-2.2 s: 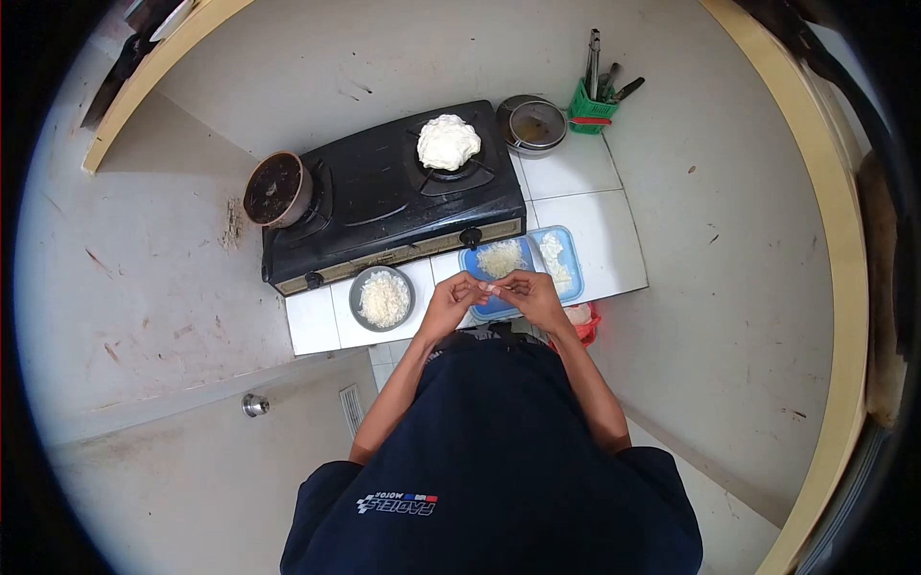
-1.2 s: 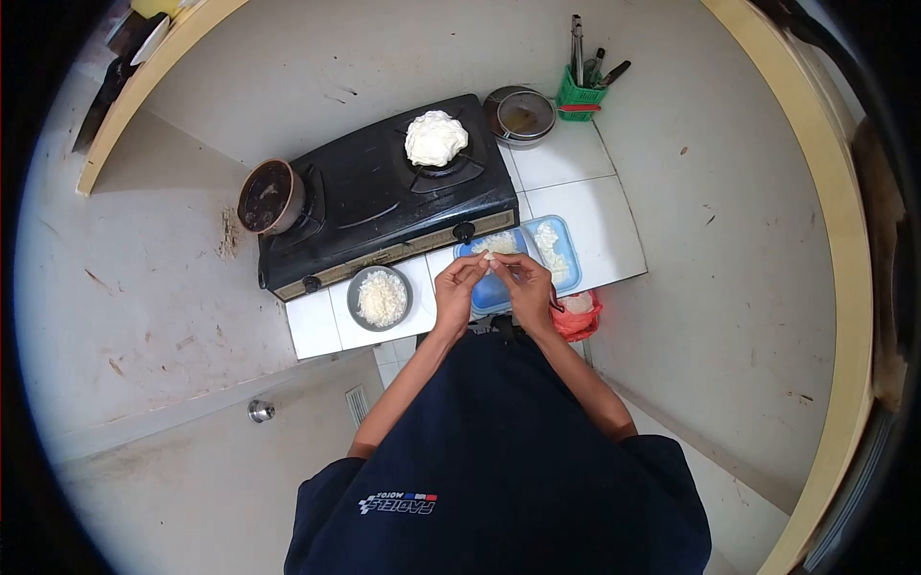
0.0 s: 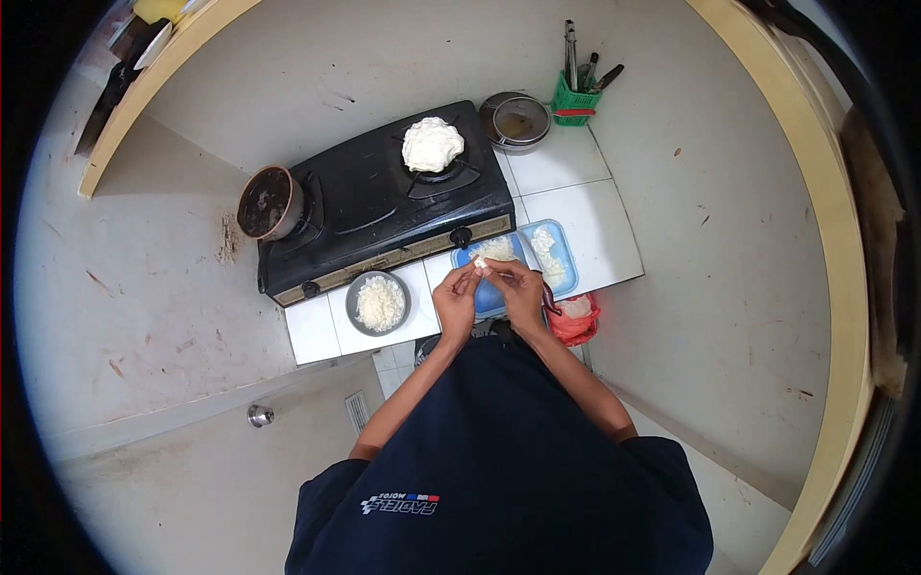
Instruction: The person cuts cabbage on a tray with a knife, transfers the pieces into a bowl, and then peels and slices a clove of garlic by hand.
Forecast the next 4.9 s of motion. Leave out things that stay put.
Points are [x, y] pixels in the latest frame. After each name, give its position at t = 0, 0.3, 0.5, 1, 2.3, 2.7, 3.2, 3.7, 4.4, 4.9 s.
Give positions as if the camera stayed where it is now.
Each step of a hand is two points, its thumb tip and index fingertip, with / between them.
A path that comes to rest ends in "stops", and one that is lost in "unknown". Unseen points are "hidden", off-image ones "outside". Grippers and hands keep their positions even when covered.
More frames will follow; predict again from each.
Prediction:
small white garlic clove: [479, 263] [478, 268] [480, 277] [484, 295] [484, 304] [487, 306] [490, 310] [496, 315] stops
left hand: [480, 273]/[476, 261] [477, 278]/[473, 266] [477, 284]/[478, 275] [486, 305]/[487, 300] [486, 311]/[490, 308] [484, 308]/[487, 303] [487, 313]/[490, 303] [485, 316]/[490, 312] stops
right hand: [487, 273]/[488, 260] [483, 279]/[483, 265] [484, 287]/[484, 276] [492, 304]/[492, 296] [496, 312]/[495, 304] [492, 315]/[492, 303] [498, 316]/[499, 307] [499, 322]/[501, 311] [503, 320]/[503, 310] [504, 318]/[502, 310]

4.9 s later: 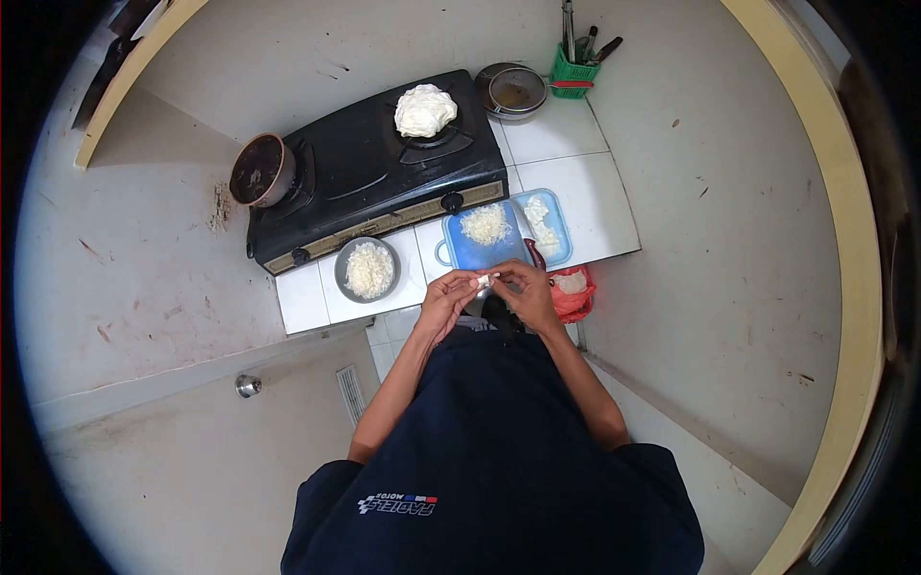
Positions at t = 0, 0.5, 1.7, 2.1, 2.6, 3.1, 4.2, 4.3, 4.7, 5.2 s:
small white garlic clove: [484, 282] [478, 277] [471, 261] [469, 254] stops
kitchen knife with dark red handle: [528, 237] [528, 237] [528, 237] [526, 234] [529, 238] [506, 259] [489, 269] stops
left hand: [474, 282]/[479, 275] [477, 280]/[476, 270] [469, 263]/[469, 256] [467, 254]/[467, 249] [467, 260]/[468, 256] [469, 255]/[470, 254] stops
right hand: [492, 281]/[490, 273] [486, 282]/[482, 272] [509, 254]/[512, 244] [532, 256]/[540, 245] [535, 263]/[542, 252] [513, 276]/[521, 265] [495, 291]/[506, 290] stops

